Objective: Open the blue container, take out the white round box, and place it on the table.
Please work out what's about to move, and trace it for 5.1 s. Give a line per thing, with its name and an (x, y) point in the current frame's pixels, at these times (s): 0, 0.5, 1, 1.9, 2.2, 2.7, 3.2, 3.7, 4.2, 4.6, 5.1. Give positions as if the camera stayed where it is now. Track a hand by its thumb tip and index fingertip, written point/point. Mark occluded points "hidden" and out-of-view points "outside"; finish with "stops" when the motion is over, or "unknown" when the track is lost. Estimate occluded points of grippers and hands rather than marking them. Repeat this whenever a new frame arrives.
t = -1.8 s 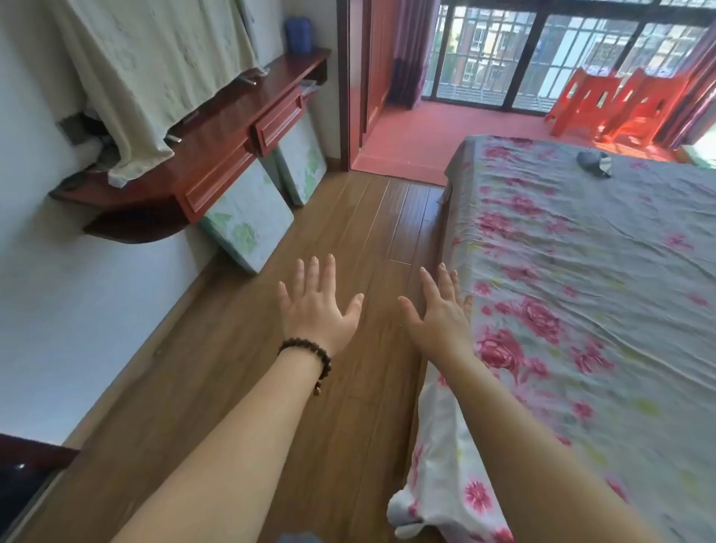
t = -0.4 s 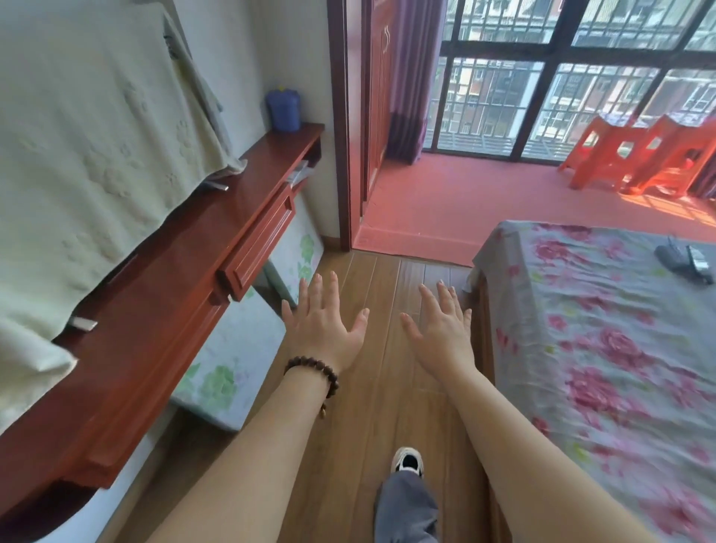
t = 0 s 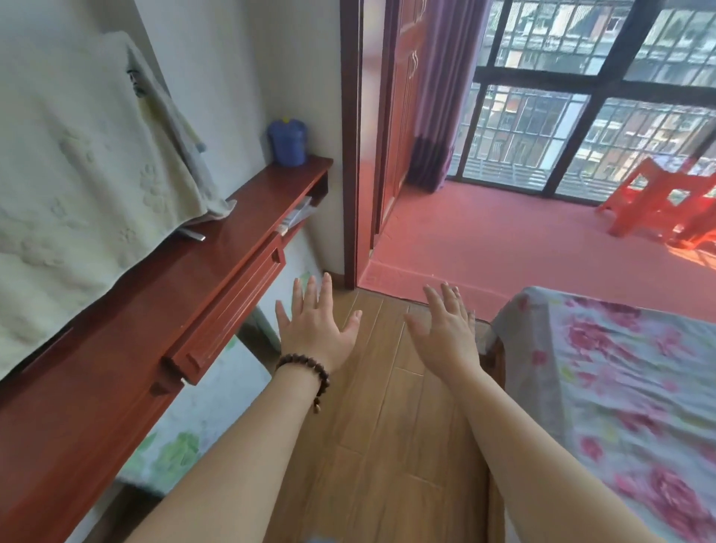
blue lid with yellow knob: (286, 124) (286, 124) (286, 124) (286, 124) (290, 123) (284, 116) (264, 180) (260, 185) stops
white round box: hidden hidden hidden hidden hidden hidden (291, 135) (291, 135) (295, 134) (296, 130) (290, 118)
left hand: (356, 306)/(325, 270) (324, 207)/(299, 188) (295, 145)/(273, 132) (292, 118)/(278, 116) (292, 122)/(283, 121) (279, 114)/(276, 115) (260, 175)/(256, 180) (277, 132)/(267, 132) (295, 138)/(293, 145) (290, 138)/(293, 135) (287, 119)/(281, 115)
right hand: (410, 311)/(427, 281) (357, 219)/(366, 202) (323, 152)/(329, 141) (301, 127)/(301, 113) (296, 130)/(300, 119) stops

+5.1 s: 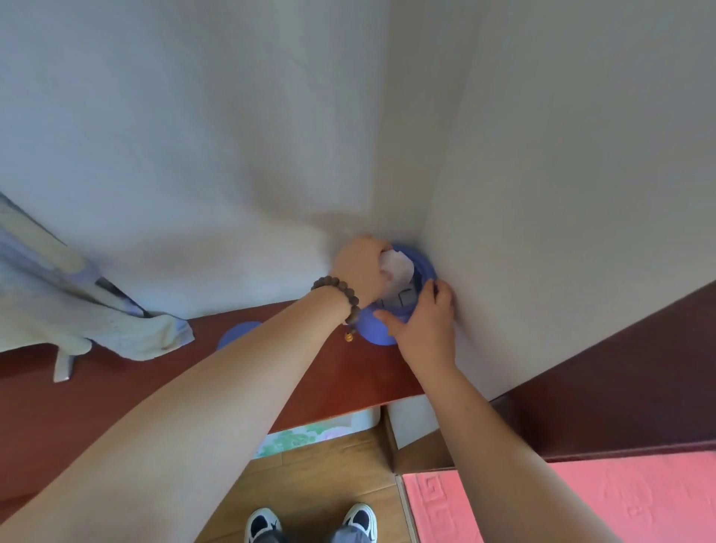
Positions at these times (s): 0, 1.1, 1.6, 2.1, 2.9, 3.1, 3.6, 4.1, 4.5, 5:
blue lid with yellow knob: (239, 335) (239, 335) (239, 335) (247, 351) (369, 276) (402, 275) (402, 275) (397, 275) (397, 275) hidden
white round box: (395, 272) (68, 415) (75, 417) stops
left hand: (385, 271)/(389, 249) (55, 409)/(55, 385) (99, 426)/(72, 375) (237, 353)/(234, 325) (360, 265)/(354, 257) (396, 262)/(386, 254) (402, 266)/(392, 259) (396, 275)/(385, 245) (232, 334)/(210, 302) outside
right hand: (377, 309)/(432, 276) (144, 382)/(180, 339) (153, 385)/(189, 345) (286, 364)/(322, 329) (382, 317)/(433, 278) (385, 319)/(426, 281) (381, 313)/(431, 280) (382, 313)/(432, 280) (267, 343)/(292, 303) (45, 452)/(83, 402)

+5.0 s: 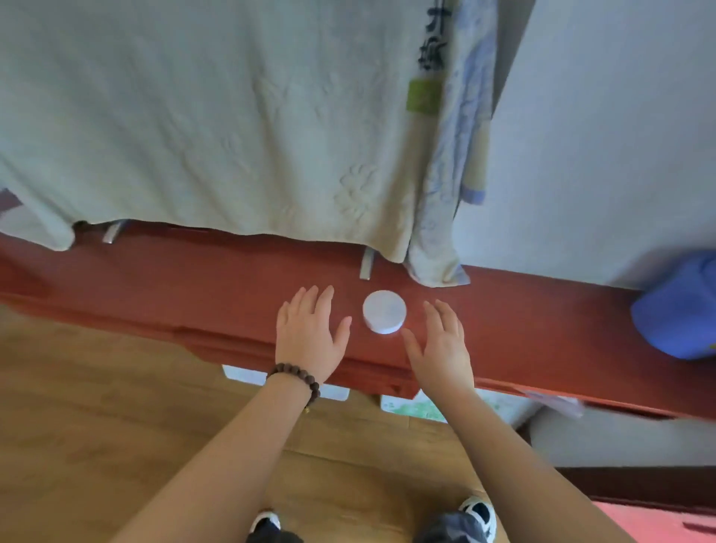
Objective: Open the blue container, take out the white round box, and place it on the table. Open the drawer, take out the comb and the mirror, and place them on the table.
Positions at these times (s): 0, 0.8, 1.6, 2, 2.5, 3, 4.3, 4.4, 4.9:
red-fronted wooden drawer: (330, 373) (330, 373) (326, 371) (307, 433) (286, 491) (242, 507) stops
white comb: hidden hidden hidden (217, 430) (217, 430) (217, 430) (230, 397) (221, 392) (240, 312)
yellow hand mirror: hidden hidden hidden (352, 378) (352, 378) (352, 378) (326, 407) (317, 409) (314, 319)
left hand: (346, 317)/(328, 289) (233, 368)/(234, 354) (218, 358)/(253, 370) (199, 424)/(231, 428) (173, 486)/(213, 487) (181, 518)/(207, 528) (232, 406)/(229, 402) (225, 393)/(220, 393) (234, 306)/(242, 308)
right hand: (405, 328)/(426, 300) (309, 376)/(329, 365) (376, 385)/(353, 380) (364, 445)/(342, 439) (359, 515)/(333, 505) (303, 536)/(294, 535) (304, 437)/(325, 433) (296, 438)/(316, 437) (293, 358)/(300, 355)

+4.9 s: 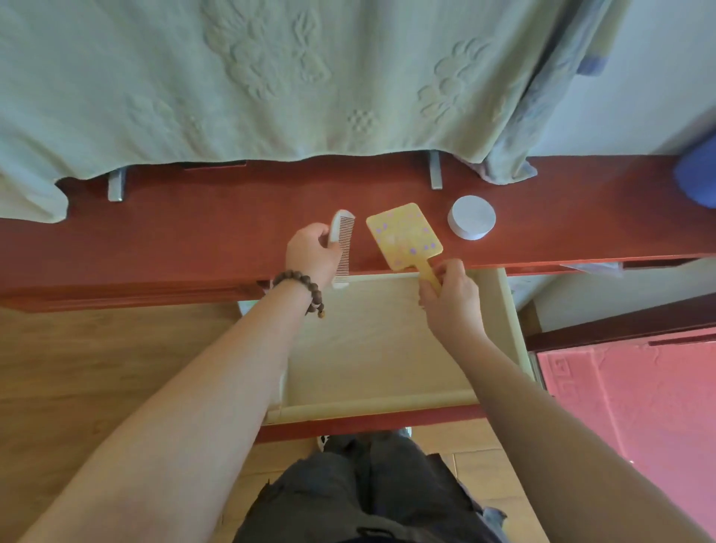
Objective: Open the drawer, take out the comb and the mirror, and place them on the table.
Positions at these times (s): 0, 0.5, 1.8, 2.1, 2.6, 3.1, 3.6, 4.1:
red-fronted wooden drawer: (386, 422) (386, 422) (386, 422) (410, 420) (400, 363) (392, 319) (386, 291) (377, 283)
white comb: (341, 246) (353, 226) stops
yellow hand mirror: (406, 240) (400, 211) stops
left hand: (332, 242)/(338, 243) (353, 223)/(340, 204) (379, 414)/(366, 380) (387, 460)/(369, 405) (362, 413)/(361, 349) (374, 352)/(347, 297) (352, 303)/(297, 293) (309, 304)/(270, 286)
right hand: (427, 278)/(432, 274) (424, 233)/(429, 230) (427, 413)/(428, 372) (448, 446)/(444, 396) (448, 401)/(435, 342) (416, 327)/(480, 315) (414, 297)/(470, 278) (383, 304)/(406, 275)

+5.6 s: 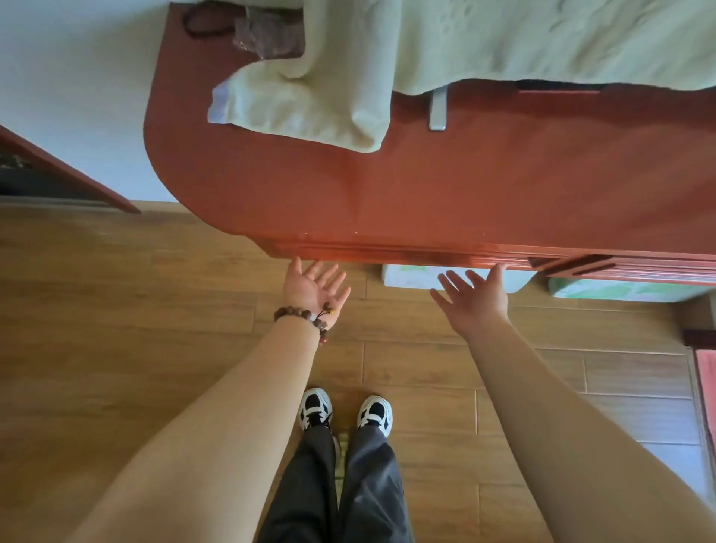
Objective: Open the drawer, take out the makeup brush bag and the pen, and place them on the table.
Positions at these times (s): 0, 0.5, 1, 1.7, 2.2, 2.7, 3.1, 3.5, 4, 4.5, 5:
red-fronted wooden drawer: (403, 253) (424, 265) (427, 361) (429, 454) stops
thin pale pink pencil: hidden hidden (328, 301) (328, 301) (328, 301) (329, 301) (331, 309) (311, 333) (266, 322) (447, 178) (455, 139)
dark brown pen: hidden hidden (337, 352) (337, 352) (337, 352) (337, 352) (337, 352) (337, 352) (344, 333) (536, 195) (503, 156)
left hand: (300, 257)/(326, 262) (306, 274)/(335, 275) (299, 364)/(327, 358) (306, 445)/(323, 433) (309, 384)/(311, 372) (315, 342)/(311, 331) (319, 342)/(317, 338) (316, 383)/(308, 366) (270, 380)/(264, 364) (444, 229)/(438, 214) (457, 167)/(444, 166)
right hand: (495, 261)/(458, 268) (506, 274)/(459, 276) (495, 353)/(460, 345) (489, 435)/(459, 421) (430, 479)/(447, 440) (418, 473)/(425, 446) (420, 470)/(426, 445) (368, 389)/(384, 368) (354, 349)/(355, 347) (529, 204)/(531, 211) (503, 164)/(518, 164)

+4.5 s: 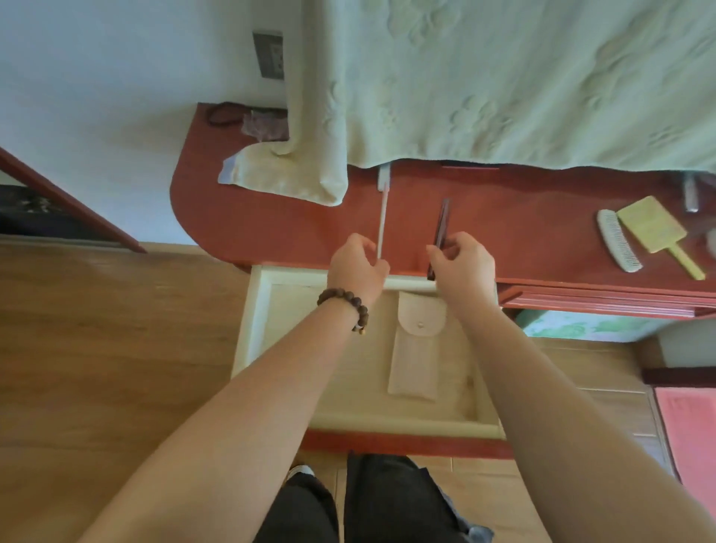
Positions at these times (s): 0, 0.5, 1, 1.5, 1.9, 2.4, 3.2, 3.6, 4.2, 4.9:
red-fronted wooden drawer: (392, 443) (392, 443) (392, 443) (392, 443) (392, 443) (392, 443) (392, 443) (392, 443) (392, 443) (370, 424)
thin pale pink pencil: (383, 224) (395, 199) (395, 201) stops
dark brown pen: (440, 236) (430, 211) stops
beige makeup brush bag: (417, 345) (417, 345) (417, 345) (417, 345) (416, 342) (435, 349) (488, 214) (487, 214) (493, 221) (493, 221)
left hand: (378, 259)/(375, 248) (394, 217)/(386, 216) (397, 225)/(384, 219) (383, 253)/(344, 221) (383, 255)/(345, 219) (382, 254)/(344, 220) (383, 254)/(344, 219) (382, 254)/(344, 218) (361, 354)/(334, 318) (354, 423)/(307, 382)
right hand: (433, 242)/(437, 247) (427, 216)/(439, 216) (433, 217)/(448, 219) (409, 347)/(450, 329) (404, 351)/(442, 346) (440, 365)/(454, 355) (489, 210)/(499, 211) (493, 216)/(508, 224) (449, 394)/(461, 362) (411, 462)/(430, 409)

